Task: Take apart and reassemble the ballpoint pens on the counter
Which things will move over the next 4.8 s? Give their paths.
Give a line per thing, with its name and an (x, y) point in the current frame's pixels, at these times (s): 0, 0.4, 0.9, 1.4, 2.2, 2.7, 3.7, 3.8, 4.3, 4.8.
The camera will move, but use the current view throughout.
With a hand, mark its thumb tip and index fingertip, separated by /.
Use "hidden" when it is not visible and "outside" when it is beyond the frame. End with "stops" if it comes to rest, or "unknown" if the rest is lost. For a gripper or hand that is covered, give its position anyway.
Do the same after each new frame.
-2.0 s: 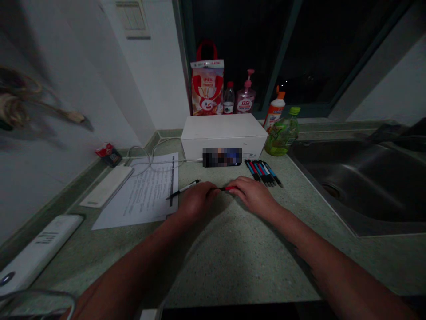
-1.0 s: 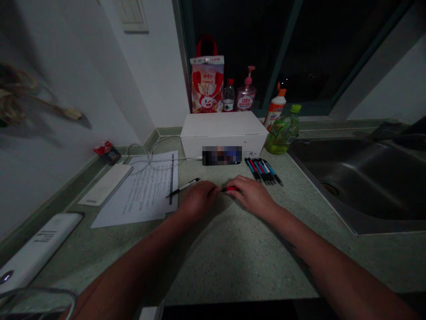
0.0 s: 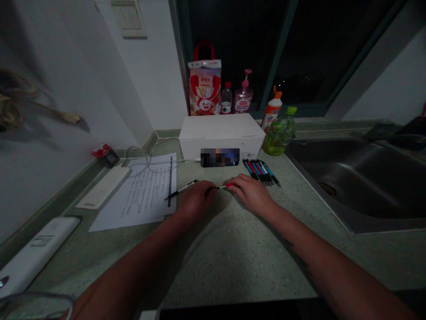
black pen grip section: (213, 188) (207, 181) (212, 185) (208, 181) (222, 210) stops
thin pen ink refill: (222, 188) (222, 180) (223, 185) (223, 182) (223, 181) (221, 187) (226, 201) stops
left hand: (213, 190)/(215, 190) (207, 183)/(209, 183) (211, 187)/(215, 186) (207, 183)/(210, 182) (223, 212)/(224, 210) (212, 190)/(215, 191) (215, 196)/(217, 191) (216, 196)/(219, 195) (213, 194)/(216, 195) (214, 200)/(216, 202)
right hand: (229, 186)/(227, 186) (234, 181)/(230, 181) (231, 186)/(222, 185) (235, 183)/(225, 182) (235, 182)/(226, 181) (233, 189)/(222, 187) (224, 193)/(221, 193) (223, 194)/(218, 196) (224, 189)/(222, 189) (228, 190)/(226, 188)

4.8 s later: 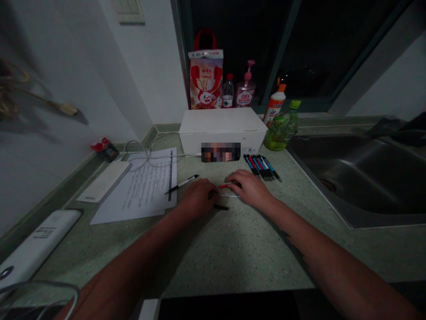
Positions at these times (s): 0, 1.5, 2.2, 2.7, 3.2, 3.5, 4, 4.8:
black pen grip section: (221, 207) (221, 207) (225, 206) (229, 189) (227, 186) stops
left hand: (215, 195)/(216, 197) (209, 188)/(212, 192) (209, 187)/(211, 190) (217, 192)/(221, 192) (214, 187)/(217, 189) stops
right hand: (229, 185)/(227, 184) (234, 191)/(234, 194) (221, 210)/(225, 205) (228, 193)/(228, 191) (225, 190)/(224, 187) stops

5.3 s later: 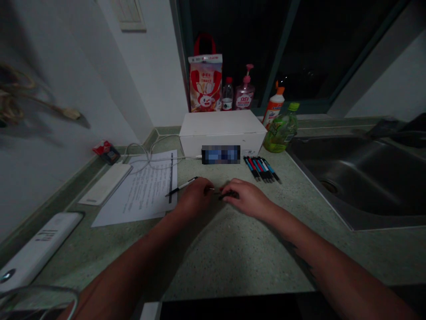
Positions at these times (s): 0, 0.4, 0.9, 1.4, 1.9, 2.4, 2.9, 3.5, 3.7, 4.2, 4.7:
black pen grip section: (227, 195) (227, 203) (227, 189) (226, 188) (226, 188) (224, 186) (224, 186) (224, 186) (226, 185) stops
left hand: (209, 190)/(213, 191) (208, 196)/(212, 197) (213, 191)/(217, 192) (216, 189)/(217, 190) stops
right hand: (225, 198)/(222, 196) (225, 208)/(222, 203) (228, 193)/(227, 191) (227, 192)/(227, 189) (227, 191)/(227, 189) (227, 186)/(225, 187) (225, 186)/(224, 190) (225, 186)/(226, 194) (224, 187)/(225, 191) (226, 187)/(225, 185) (226, 188)/(226, 187)

